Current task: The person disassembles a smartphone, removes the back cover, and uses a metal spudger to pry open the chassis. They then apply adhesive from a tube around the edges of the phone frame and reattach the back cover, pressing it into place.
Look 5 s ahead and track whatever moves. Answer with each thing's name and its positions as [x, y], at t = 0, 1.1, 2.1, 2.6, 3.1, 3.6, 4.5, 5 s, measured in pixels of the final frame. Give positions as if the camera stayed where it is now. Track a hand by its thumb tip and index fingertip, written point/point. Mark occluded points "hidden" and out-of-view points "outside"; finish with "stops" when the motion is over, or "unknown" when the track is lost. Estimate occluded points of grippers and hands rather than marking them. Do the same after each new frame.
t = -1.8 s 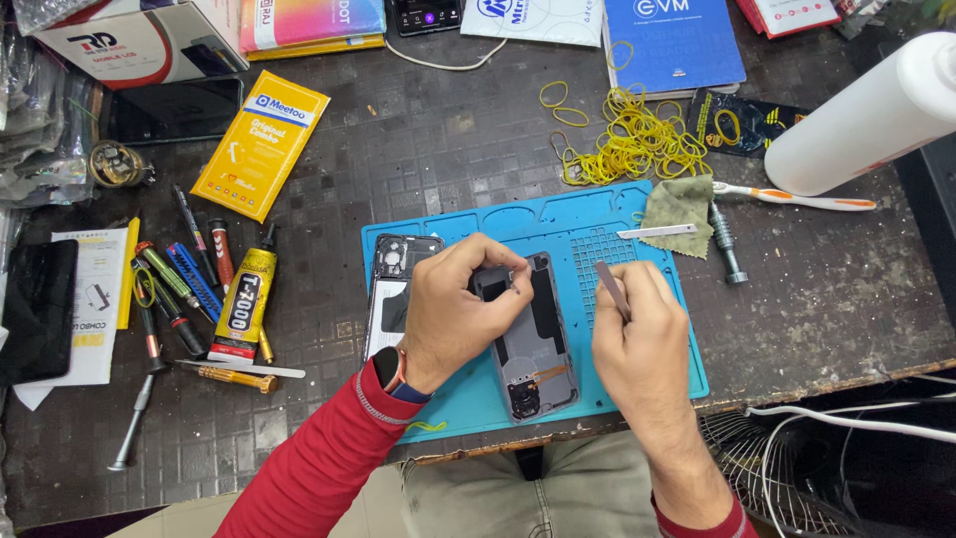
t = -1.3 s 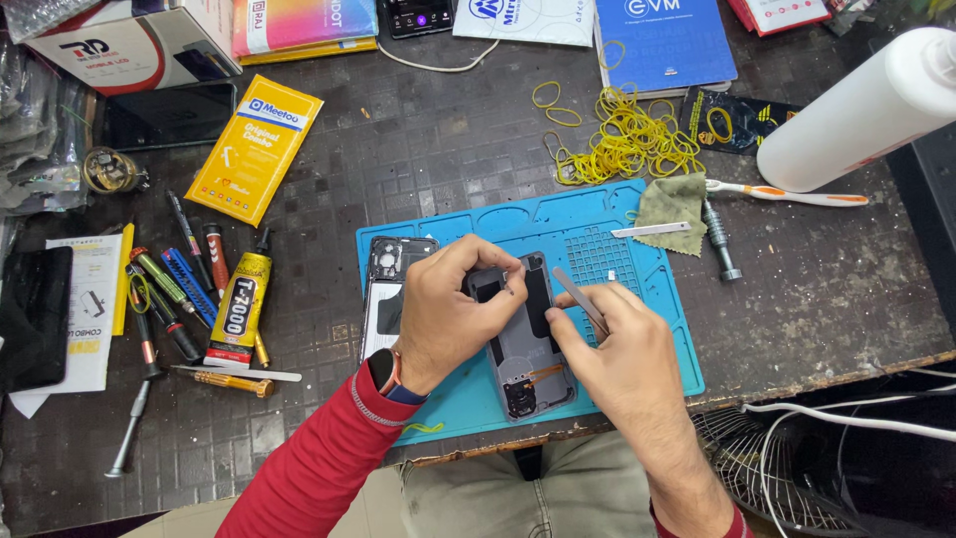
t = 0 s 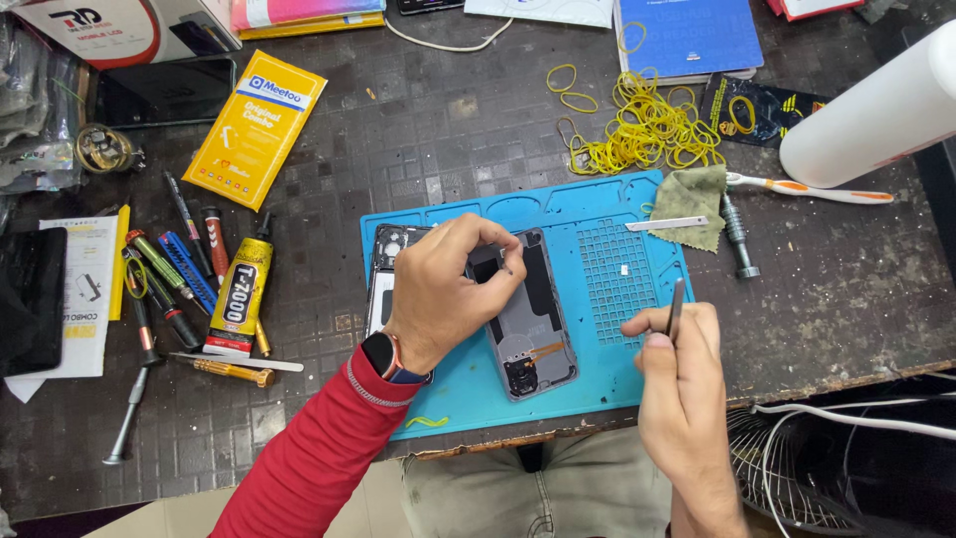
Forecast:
metal tweezers: [674, 320] [664, 388] [643, 406] [622, 432] [605, 429] [618, 431] [614, 432] [607, 423]
left hand: [513, 251]/[501, 242] [546, 359]/[559, 329] [542, 365]/[548, 335] stops
right hand: [655, 336]/[629, 328] [622, 387]/[639, 371] [598, 393]/[606, 377] [588, 406]/[598, 394] [574, 399]/[585, 392] [586, 418]/[592, 399] [604, 434]/[601, 411] [589, 426]/[599, 393]

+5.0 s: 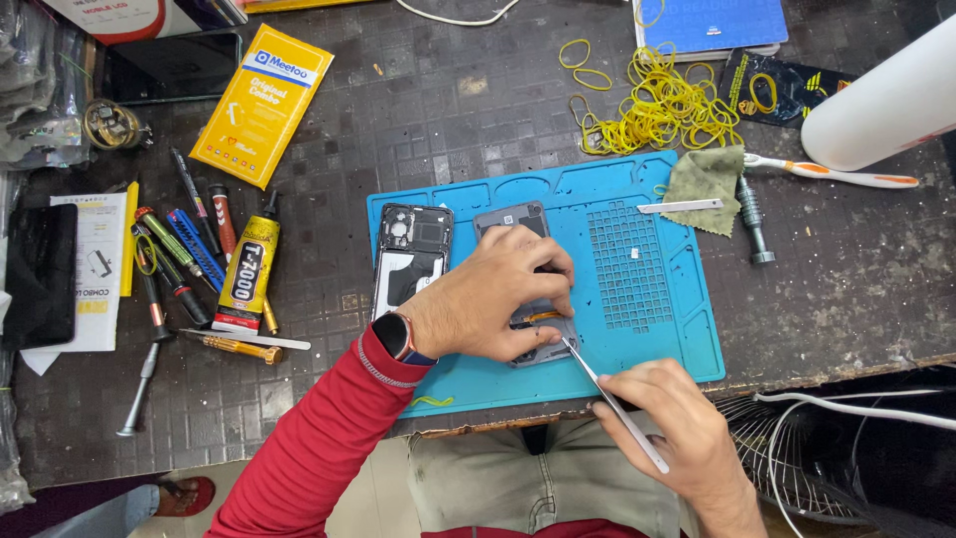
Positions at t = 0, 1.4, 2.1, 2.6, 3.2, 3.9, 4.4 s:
metal tweezers: [615, 407] [610, 391] [622, 383] [601, 377] [607, 379] [563, 355] [566, 360]
left hand: [554, 345]/[560, 316] [551, 343]/[558, 313] [551, 343]/[559, 312] [551, 343]/[561, 310] [552, 340]/[561, 307] [555, 342]/[564, 296] [554, 343]/[563, 297]
right hand: [597, 409]/[608, 376] [629, 396]/[617, 408] [629, 395]/[640, 385] [614, 393]/[625, 385] [608, 386]/[604, 358] [592, 360]/[570, 336] [598, 366]/[574, 336]

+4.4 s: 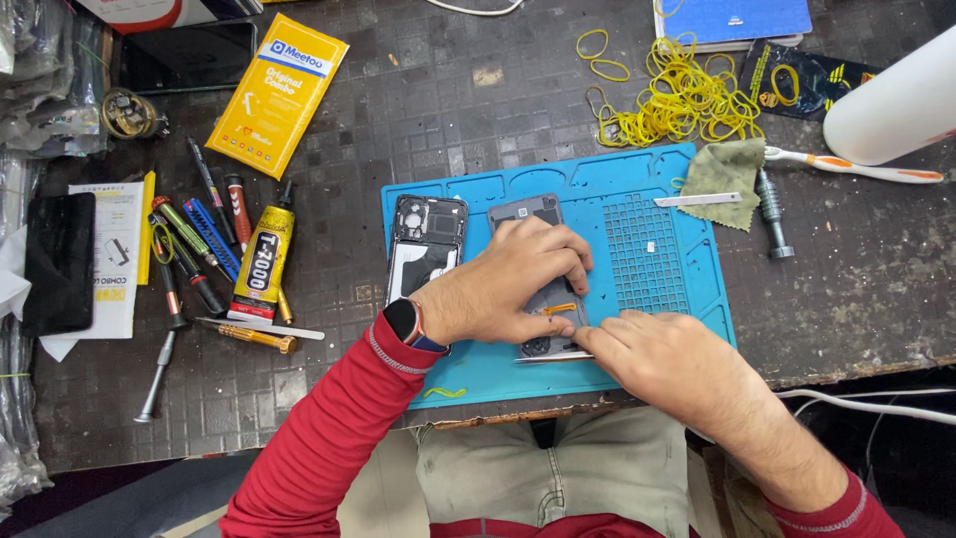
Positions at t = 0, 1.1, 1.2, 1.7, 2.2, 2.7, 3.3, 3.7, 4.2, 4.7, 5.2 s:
metal tweezers: [578, 356] [627, 311] [637, 305] [730, 251] [736, 243] [681, 272] [581, 289] [685, 259] [716, 251] [730, 252] [736, 284]
grey phone back cover: [539, 278] [539, 279] [539, 279] [542, 282] [541, 281] [541, 281] [541, 276] [635, 227] [718, 195] [727, 193] [727, 193]
opened phone chassis: [424, 267] [424, 267] [424, 267] [424, 267] [424, 267] [424, 267] [422, 275] [425, 278] [467, 266] [500, 273] [513, 313]
left hand: [567, 339]/[577, 293] [565, 338]/[577, 294] [566, 340]/[576, 298] [568, 335]/[575, 299] [574, 288]/[577, 281] [408, 145]/[380, 172] [471, 229]/[402, 193] [461, 219]/[407, 195] [495, 208]/[441, 187] [516, 216]/[476, 192] [518, 235]/[475, 229]
right hand: [611, 363]/[587, 332] [628, 323]/[634, 304] [653, 320]/[647, 311] [716, 271]/[699, 295] [710, 279]/[701, 278] [670, 286]/[662, 282] [524, 356]/[602, 298] [619, 308]/[697, 262] [726, 271]/[720, 253] [729, 283]/[744, 278] [710, 291]/[722, 268]

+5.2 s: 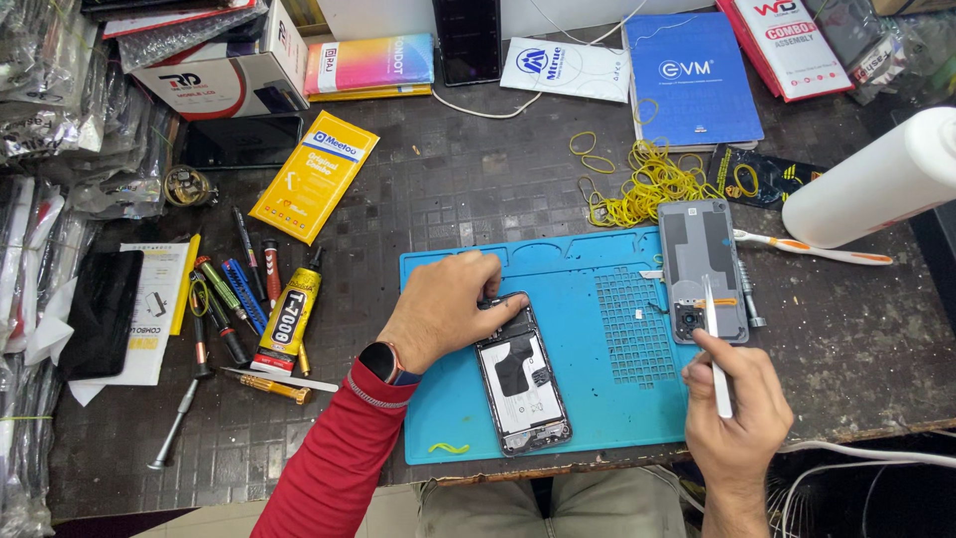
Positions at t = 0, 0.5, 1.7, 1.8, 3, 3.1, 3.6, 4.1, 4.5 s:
metal tweezers: [715, 350] [683, 378] [687, 354] [694, 349] [681, 329] [659, 340] [593, 413] [587, 410] [583, 408]
left hand: [523, 303]/[485, 296] [539, 328]/[533, 305] [467, 231]/[465, 255] [471, 238]/[469, 255] [501, 294]/[478, 272] [513, 322]/[497, 281] [538, 377]/[534, 305] stops
right hand: [693, 355]/[702, 335] [641, 362]/[647, 352] [645, 364]/[671, 317] [639, 375]/[687, 306] [676, 345]/[681, 326] [658, 357]/[667, 338] [579, 416]/[589, 404] [576, 411]/[585, 405] [571, 408]/[577, 398]

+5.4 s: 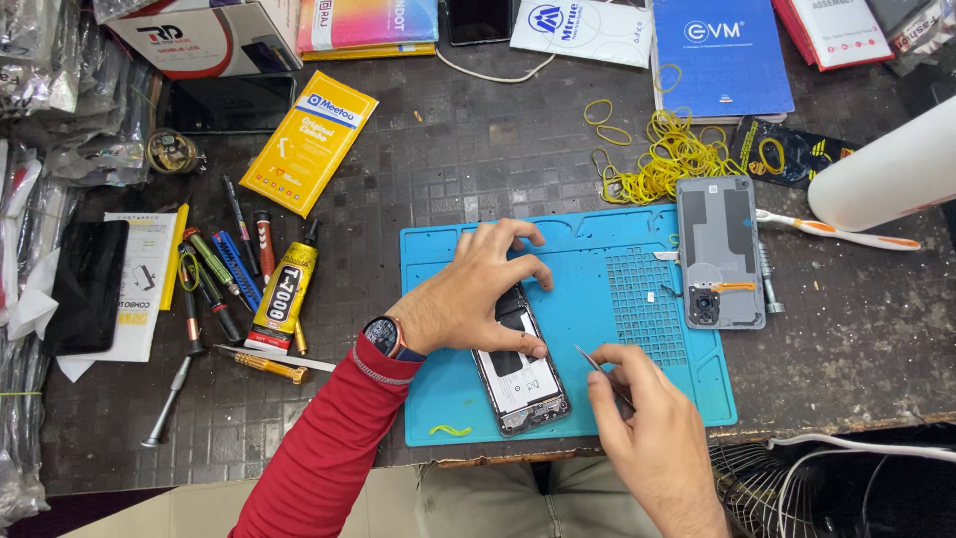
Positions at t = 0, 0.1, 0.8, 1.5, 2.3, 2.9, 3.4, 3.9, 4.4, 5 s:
metal tweezers: [606, 377] [612, 386] [597, 392] [626, 371] [627, 361] [625, 360] [626, 365] [626, 362] stops
right hand: [591, 377]/[601, 355] [595, 388]/[602, 364] [584, 396]/[583, 378] [600, 392]/[574, 365] [603, 387]/[579, 358] [587, 385]/[581, 363] [588, 384]/[579, 365] [589, 383]/[575, 362] [593, 380]/[577, 360] [597, 378]/[577, 358]

